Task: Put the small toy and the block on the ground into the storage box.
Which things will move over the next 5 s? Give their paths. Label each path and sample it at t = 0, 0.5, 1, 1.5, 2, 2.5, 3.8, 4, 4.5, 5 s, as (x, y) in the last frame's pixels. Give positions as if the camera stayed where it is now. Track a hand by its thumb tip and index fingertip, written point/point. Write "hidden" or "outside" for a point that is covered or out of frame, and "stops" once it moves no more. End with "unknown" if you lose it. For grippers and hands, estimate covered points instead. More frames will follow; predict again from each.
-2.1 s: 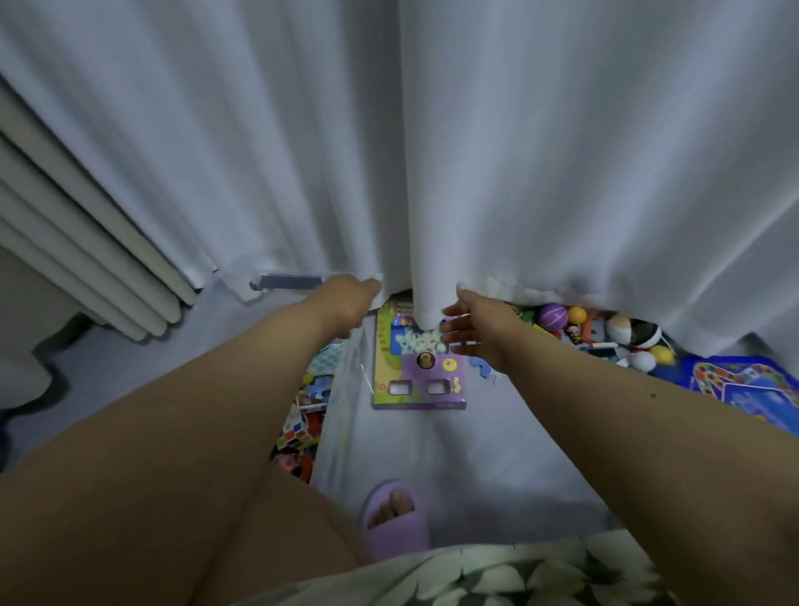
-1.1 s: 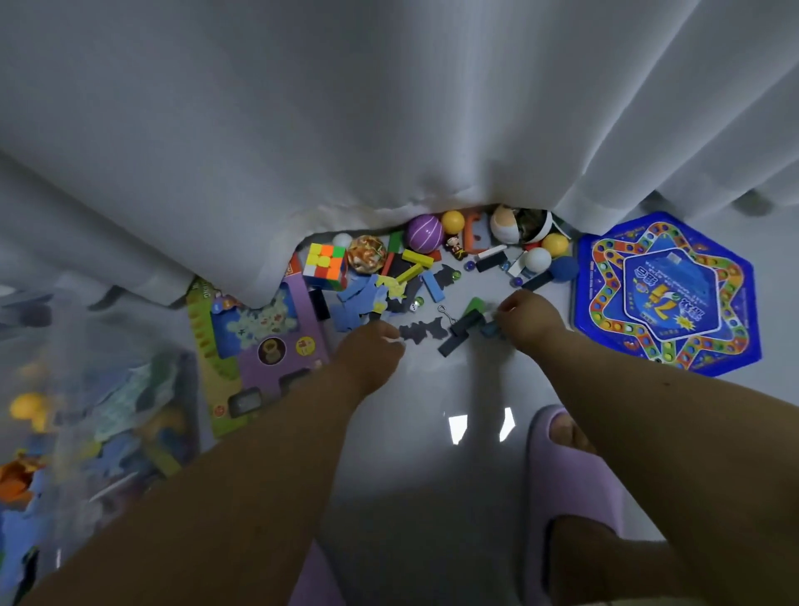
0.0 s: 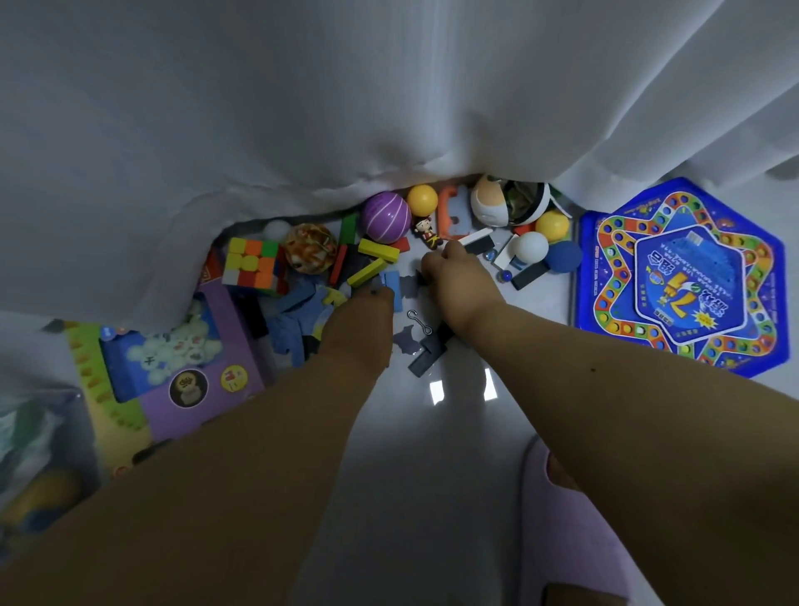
handful of marbles and a die: hidden hidden (371, 351) (381, 349) (365, 351) (365, 351) (366, 371) (365, 365) hidden hidden
bunch of white and blue blocks: hidden hidden (479, 326) (479, 326) (479, 326) (479, 326) (470, 307) (384, 314) (323, 367) (318, 383)
bunch of black and green blocks: (429, 351) (429, 351) (429, 351) (429, 351) (429, 351) (429, 351) (429, 351) (429, 351) (429, 351) (408, 372)
left hand: (381, 314)/(383, 298) (362, 299)/(376, 292) (370, 308)/(388, 323) (378, 306)/(396, 321) (347, 313)/(379, 321) (349, 315)/(386, 324) (362, 336)/(387, 344) (343, 327)/(382, 320) (311, 315)/(345, 315) (306, 332)/(339, 337)
right hand: (434, 276)/(426, 264) (349, 326)/(351, 311) (498, 264)/(494, 244) (490, 275)/(475, 248) (414, 291)/(398, 268) (384, 322)/(374, 312) (447, 326)/(468, 287) (376, 337)/(371, 294) (409, 284)/(409, 248) (408, 394)/(399, 335)

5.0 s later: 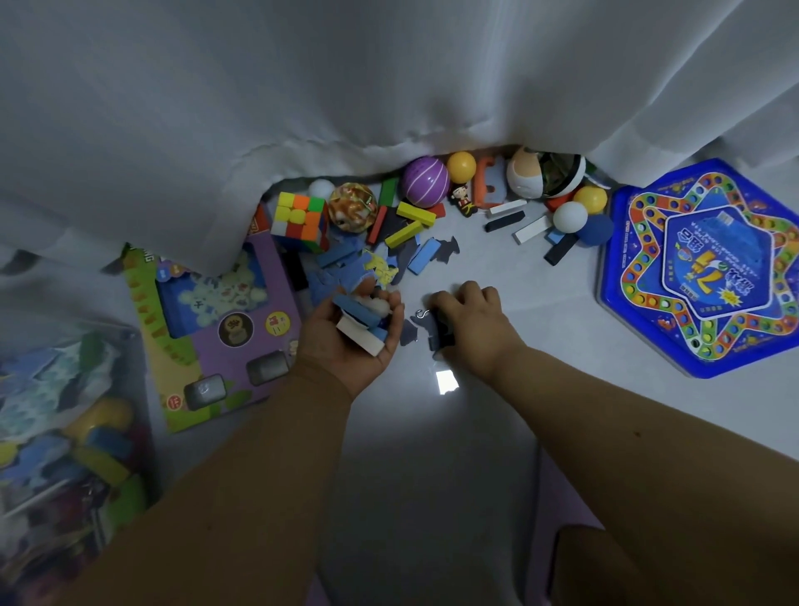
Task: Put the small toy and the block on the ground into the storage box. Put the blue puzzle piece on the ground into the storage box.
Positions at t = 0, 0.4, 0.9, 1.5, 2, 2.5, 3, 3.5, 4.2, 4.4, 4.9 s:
bunch of white and blue blocks: (362, 325) (362, 328) (367, 331) (236, 290) hidden hidden hidden hidden hidden hidden hidden
bunch of black and green blocks: (439, 329) (439, 322) (465, 306) (277, 230) hidden hidden hidden hidden hidden hidden hidden
pile of blue and yellow puzzle pieces: (350, 267) (350, 267) (350, 267) (350, 267) (350, 267) (350, 267) (350, 267) (350, 267) (350, 267) (366, 260) (379, 262)
left hand: (348, 282)/(383, 284) (351, 289)/(385, 292) (351, 293)/(384, 299) (222, 229)/(275, 220) unknown
right hand: (437, 352)/(430, 296) (434, 333)/(438, 292) (457, 290)/(465, 303) (277, 207)/(300, 231) unknown

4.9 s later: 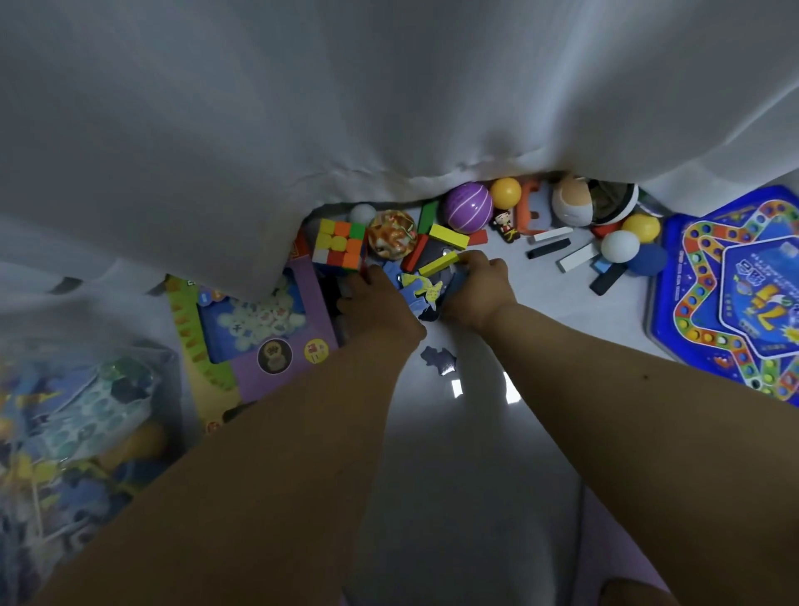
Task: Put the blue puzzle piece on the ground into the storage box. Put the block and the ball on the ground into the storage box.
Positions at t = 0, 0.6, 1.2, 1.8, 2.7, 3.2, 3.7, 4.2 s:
pile of blue and yellow puzzle pieces: (419, 290) (415, 288) (420, 297) (428, 307) (370, 329) (192, 388) outside outside
left hand: (423, 330)/(370, 272) (410, 316)/(398, 289) (441, 339)/(407, 291) (444, 347)/(421, 303) (374, 438)/(360, 346) (109, 602)/(94, 544) outside outside
right hand: (439, 295)/(458, 257) (423, 266)/(443, 276) (408, 272)/(439, 285) (413, 280)/(420, 284) (357, 282)/(350, 271) (118, 326)/(151, 323) unknown

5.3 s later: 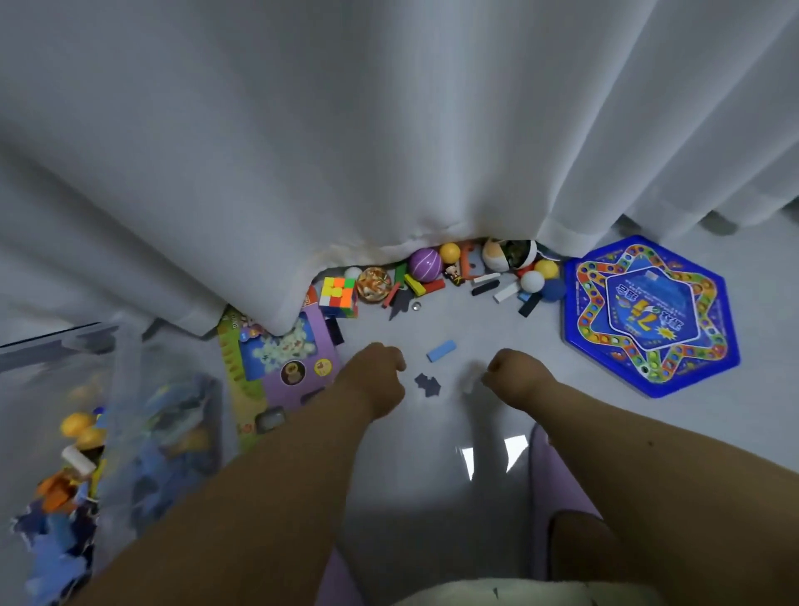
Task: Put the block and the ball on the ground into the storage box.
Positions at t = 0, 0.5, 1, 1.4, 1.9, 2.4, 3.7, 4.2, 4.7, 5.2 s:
light blue block: (441, 351) (436, 350) (450, 351) (440, 332) (384, 351) (391, 340) (398, 335) hidden hidden hidden
purple striped ball: (424, 264) (424, 264) (424, 264) (424, 264) (424, 264) (424, 264) (420, 273) (389, 335) (389, 350) (390, 350)
small yellow ball: (449, 252) (449, 252) (449, 252) (449, 252) (449, 252) (449, 252) (440, 267) (405, 307) (400, 315) (400, 308)
clear glass marble: (416, 306) (416, 306) (416, 306) (416, 306) (415, 306) (400, 314) hidden hidden hidden hidden
left hand: (396, 380)/(402, 361) (433, 400)/(450, 377) (408, 387)/(420, 369) (395, 343)/(397, 342) (382, 334)/(396, 339) (382, 324)/(400, 322) (383, 313)/(405, 316) (394, 299)/(411, 305) stops
right hand: (485, 371)/(493, 368) (448, 367)/(433, 336) (451, 360)/(458, 357) (444, 343)/(445, 341) (423, 314)/(414, 300) (405, 314)/(402, 305) (406, 278)/(427, 263) (384, 338)/(389, 304) (452, 284)/(446, 265) (451, 262)/(435, 249)

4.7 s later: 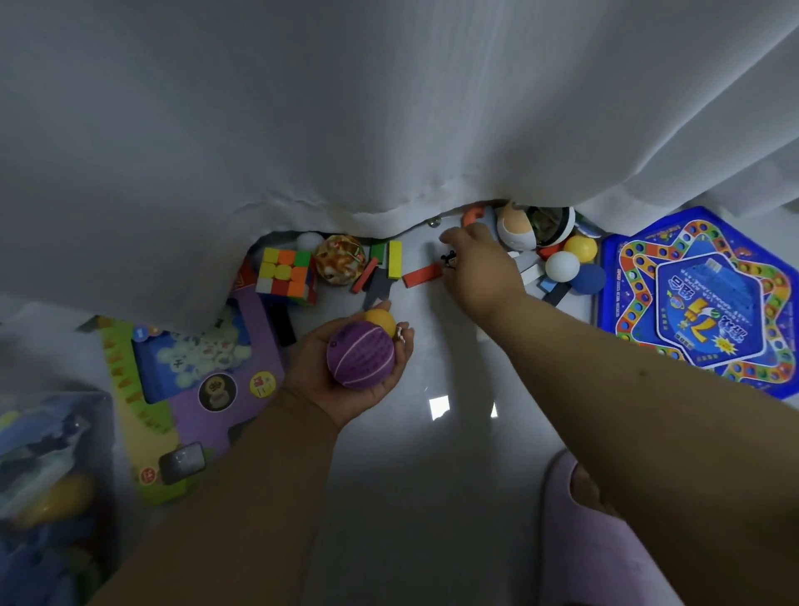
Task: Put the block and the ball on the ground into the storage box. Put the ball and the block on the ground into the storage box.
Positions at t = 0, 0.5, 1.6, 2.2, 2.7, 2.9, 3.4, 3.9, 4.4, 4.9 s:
purple striped ball: (361, 355) (362, 351) (318, 341) outside outside outside outside outside outside hidden
small yellow ball: (380, 322) (379, 312) (312, 327) hidden hidden hidden hidden hidden hidden hidden
small cartoon figurine: (449, 260) hidden (423, 301) hidden hidden hidden hidden hidden hidden hidden
left hand: (375, 319)/(400, 308) (374, 313)/(400, 298) (283, 324)/(359, 310) unknown
right hand: (453, 265)/(445, 235) (453, 231)/(430, 209) (413, 273)/(391, 274) unknown

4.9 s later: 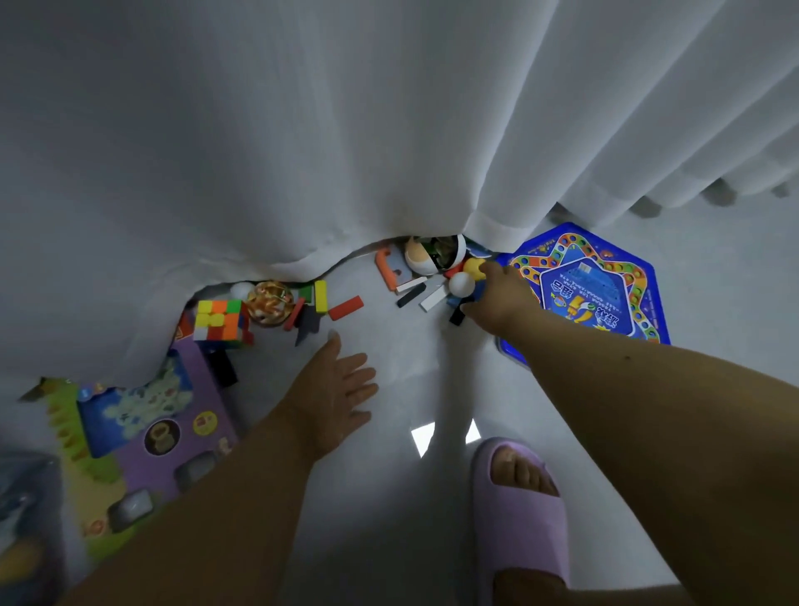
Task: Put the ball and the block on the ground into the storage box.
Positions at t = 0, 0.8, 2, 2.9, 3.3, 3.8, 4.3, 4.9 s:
white ball: (462, 285) (451, 303) (360, 377) (354, 387) (343, 392) (334, 394) (328, 398) (315, 402)
dark blue ball: (478, 290) hidden (365, 357) (359, 367) (359, 375) (349, 376) (343, 380) (326, 379)
black block: (458, 315) (458, 315) (418, 338) (339, 341) (338, 344) (329, 342) (320, 347) (297, 352)
white block: (433, 299) (433, 299) (433, 299) (426, 332) (362, 350) (349, 351) (342, 357) (322, 360)
light blue block: hidden hidden (444, 305) (395, 342) (369, 362) (362, 354) (354, 359) (335, 361)
black block: (411, 295) (411, 295) (411, 295) (411, 295) (411, 295) (403, 302) (406, 309) (356, 336)
white block: (411, 284) (411, 284) (411, 284) (411, 284) (411, 284) hidden hidden (353, 328)
left hand: (337, 335)/(369, 358) (358, 329)/(386, 346) (371, 328)/(379, 341) (351, 329)/(376, 340) (351, 340)/(373, 347) (346, 341)/(357, 332) (339, 346)/(349, 337) (318, 350)/(326, 345)
right hand: (460, 301)/(482, 272) (438, 311)/(452, 282) (417, 345)/(425, 342) (418, 339)/(422, 316) (366, 352)/(357, 338) (392, 313)/(388, 297) (423, 293)/(420, 281) (362, 320)/(353, 306)

